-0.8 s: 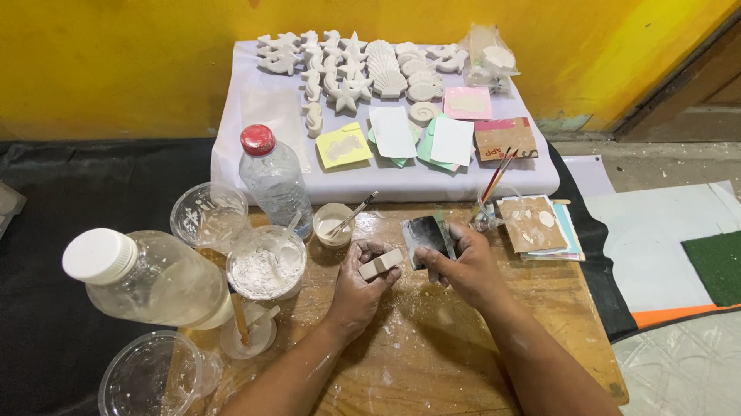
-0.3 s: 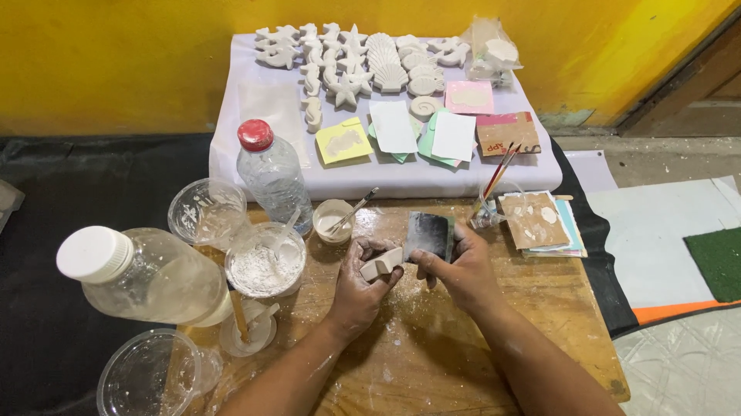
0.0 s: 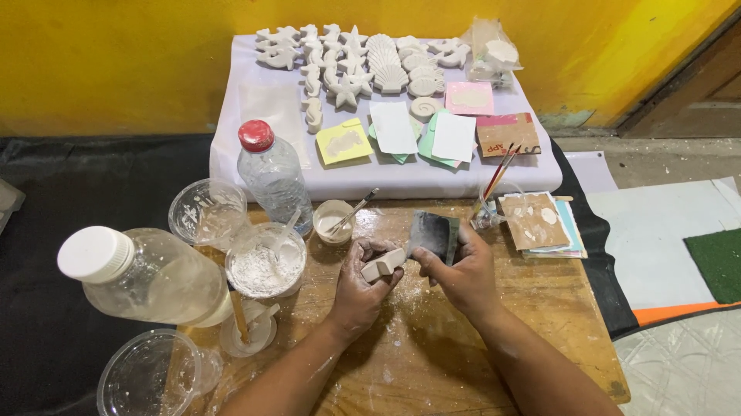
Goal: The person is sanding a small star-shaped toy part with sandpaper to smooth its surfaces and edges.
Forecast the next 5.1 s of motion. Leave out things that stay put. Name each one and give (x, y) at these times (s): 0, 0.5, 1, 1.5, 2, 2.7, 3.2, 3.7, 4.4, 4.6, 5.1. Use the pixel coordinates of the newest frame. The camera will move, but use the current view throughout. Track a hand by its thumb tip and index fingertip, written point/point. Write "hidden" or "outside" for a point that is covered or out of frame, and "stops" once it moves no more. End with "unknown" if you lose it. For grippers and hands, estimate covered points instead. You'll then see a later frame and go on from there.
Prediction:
small white plaster star: (383, 265) (384, 265) (382, 267) (384, 265) (383, 263) (379, 253) (376, 251) (381, 253) (384, 260) stops
folded dark sandpaper: (433, 236) (431, 236) (419, 244) (431, 235) (429, 232) (422, 239) (412, 245) (429, 228) (425, 234) (426, 233) (420, 237)
left hand: (404, 277)/(384, 255) (398, 277)/(378, 254) (401, 282)/(384, 259) (398, 277)/(382, 256) (402, 277)/(383, 257) (393, 271)/(382, 251) (388, 270)/(381, 250) (393, 270)/(383, 246) (396, 274)/(391, 252) stops
right hand: (417, 248)/(431, 241) (416, 249)/(430, 243) (405, 257)/(419, 250) (414, 249)/(431, 245) (414, 248)/(430, 242) (408, 255)/(425, 254) (410, 270)/(422, 268) (420, 244)/(430, 250) (411, 247)/(423, 250) (418, 245)/(432, 252) (412, 254)/(421, 252)

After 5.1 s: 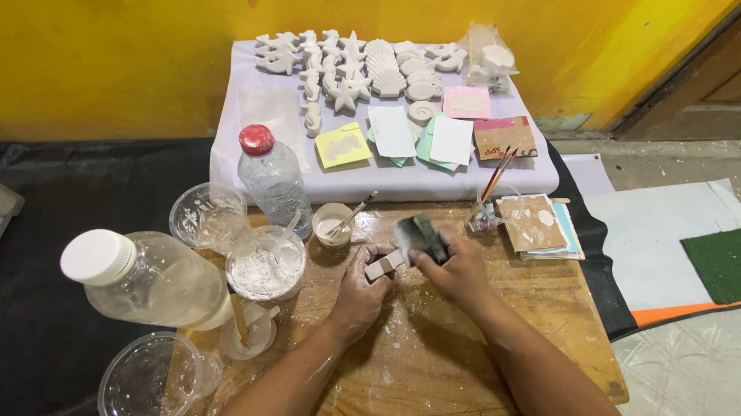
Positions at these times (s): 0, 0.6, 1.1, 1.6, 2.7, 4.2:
folded dark sandpaper: (419, 239) (425, 236) (414, 244) (433, 231) (417, 243) (443, 286)
left hand: (400, 278)/(394, 259) (399, 278)/(393, 258) (399, 280)/(391, 260) (397, 275)/(389, 252) (391, 268)/(384, 246) (398, 267)/(376, 246)
right hand: (411, 256)/(421, 255) (414, 253)/(431, 256) (408, 264)/(423, 266) (429, 248)/(446, 197) (412, 263)/(426, 214) (507, 168)/(509, 162)

